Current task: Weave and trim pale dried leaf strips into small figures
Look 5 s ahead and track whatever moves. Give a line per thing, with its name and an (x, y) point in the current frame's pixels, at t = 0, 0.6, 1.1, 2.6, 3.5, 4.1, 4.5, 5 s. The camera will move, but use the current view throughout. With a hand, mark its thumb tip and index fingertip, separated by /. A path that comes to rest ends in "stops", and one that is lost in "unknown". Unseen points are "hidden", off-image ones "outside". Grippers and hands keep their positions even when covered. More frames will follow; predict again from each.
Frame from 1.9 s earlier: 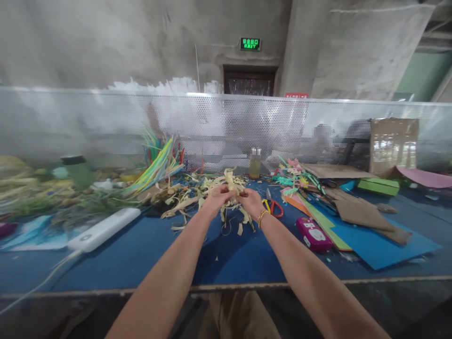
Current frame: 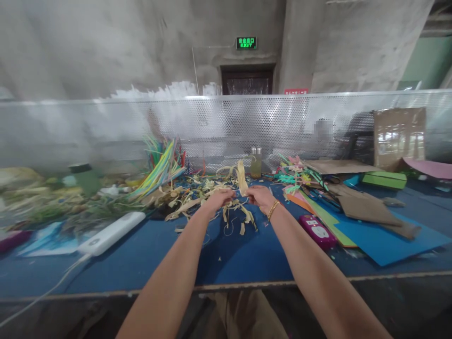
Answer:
pale dried leaf strip bundle: (242, 182) (228, 194) (224, 197) (219, 206) (219, 204) (220, 201) (231, 191) (228, 187)
left hand: (235, 192)/(235, 193) (227, 186)/(227, 184) unknown
right hand: (244, 195)/(247, 193) (235, 205)/(236, 203) (232, 208)/(233, 206) (229, 215)/(229, 215) (232, 215)/(232, 215) (236, 211)/(236, 210) (240, 202)/(240, 202) (236, 199)/(236, 201)

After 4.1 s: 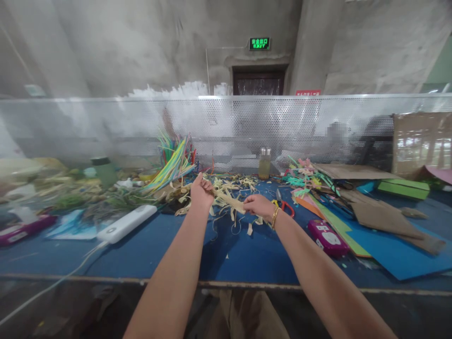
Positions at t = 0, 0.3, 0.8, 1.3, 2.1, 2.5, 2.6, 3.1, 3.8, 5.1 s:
pale dried leaf strip bundle: (229, 200) (240, 190) (237, 187) (232, 194) (228, 198) (228, 202) (227, 203) (226, 213) stops
left hand: (203, 173)/(201, 182) (217, 173)/(215, 173) (243, 188)/(245, 187) (230, 183)/(229, 181) (221, 182)/(219, 180) (222, 183)/(219, 181) (225, 182)/(221, 181) (246, 198)/(240, 198) (248, 202)/(243, 203) (248, 195)/(246, 202)
right hand: (244, 210)/(244, 209) (248, 202)/(249, 202) (244, 199)/(244, 200) (238, 204)/(239, 205) (235, 208)/(236, 209) (234, 212)/(234, 212) (232, 211)/(234, 212) (239, 197)/(240, 197) (247, 185)/(246, 190) (246, 194)/(249, 193)

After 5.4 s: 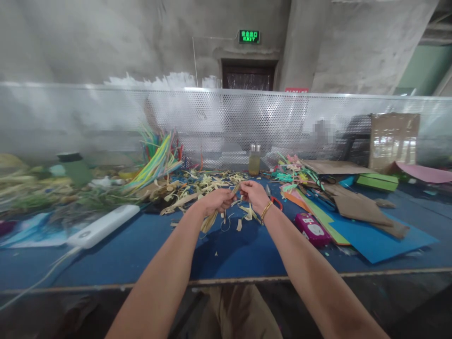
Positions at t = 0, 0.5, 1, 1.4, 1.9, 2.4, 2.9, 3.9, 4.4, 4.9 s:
pale dried leaf strip bundle: (213, 214) (211, 215) (213, 216) (214, 214) (220, 206) (190, 192) (181, 195) (178, 195) (172, 191) (180, 194)
left hand: (239, 194)/(234, 201) (238, 193)/(231, 198) (240, 198)/(232, 201) (238, 187)/(231, 198) (239, 193)/(235, 198) (189, 168)/(186, 172) (180, 169)/(178, 173) (181, 166)/(179, 171) (170, 164)/(169, 169) (178, 169)/(177, 175)
right hand: (239, 185)/(241, 185) (249, 176)/(251, 176) (231, 191)/(233, 191) (234, 188)/(236, 190) (241, 184)/(245, 187) (257, 170)/(257, 175) (219, 184)/(218, 185) (229, 169)/(231, 167) (231, 195)/(232, 193) (199, 176)/(195, 171)

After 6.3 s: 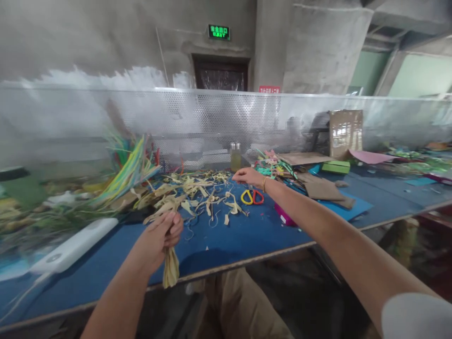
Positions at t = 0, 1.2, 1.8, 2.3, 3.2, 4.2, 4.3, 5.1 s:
pale dried leaf strip bundle: (170, 256) (182, 307) (188, 257) (191, 226) (191, 233) (183, 223) (184, 222) (202, 203)
red and yellow scissors: (252, 195) (252, 195) hidden hidden (242, 247) (252, 200) stops
left hand: (181, 212)/(178, 224) (194, 250)/(194, 259) unknown
right hand: (234, 180)/(236, 182) (243, 200)/(243, 198) unknown

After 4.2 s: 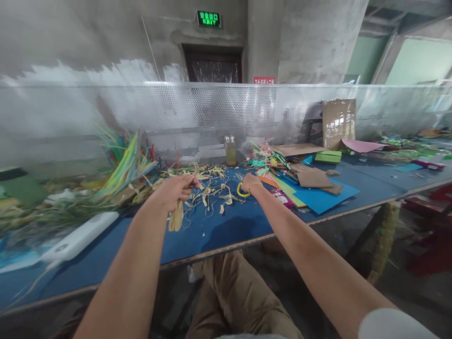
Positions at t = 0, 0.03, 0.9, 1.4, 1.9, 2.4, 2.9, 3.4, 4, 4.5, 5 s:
pale dried leaf strip bundle: (177, 212) (178, 211) (195, 194) (193, 201) (197, 202) (201, 202) (204, 204) (200, 199) (198, 202) (204, 194) (205, 195)
left hand: (198, 177)/(196, 184) (199, 177)/(197, 185) (213, 171)/(209, 176) (217, 178)/(213, 185) (217, 176)/(219, 183) (219, 182)/(218, 186) (220, 181)/(219, 184) (209, 177)/(208, 178) (214, 178)/(211, 182) (211, 184)/(207, 187) unknown

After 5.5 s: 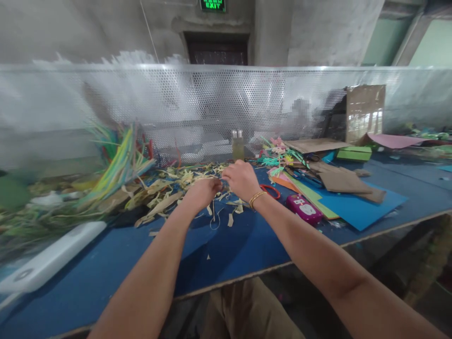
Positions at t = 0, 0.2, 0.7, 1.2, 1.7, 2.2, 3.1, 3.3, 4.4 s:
pale dried leaf strip bundle: (210, 203) (199, 209) (209, 199) (201, 208) (211, 200) (211, 202) (214, 204) stops
left hand: (220, 187)/(221, 191) (223, 180)/(223, 187) (211, 176)/(211, 181) (222, 179)/(223, 185) (214, 176)/(214, 178) (224, 179)/(225, 182) (217, 180)/(216, 184) (218, 177)/(217, 183) (220, 181)/(219, 179)
right hand: (224, 177)/(225, 180) (229, 177)/(230, 180) (217, 184)/(217, 189) (228, 179)/(229, 181) (218, 178)/(220, 181) (224, 175)/(226, 176) (223, 177)/(226, 179) (224, 177)/(226, 179) (224, 180)/(224, 182)

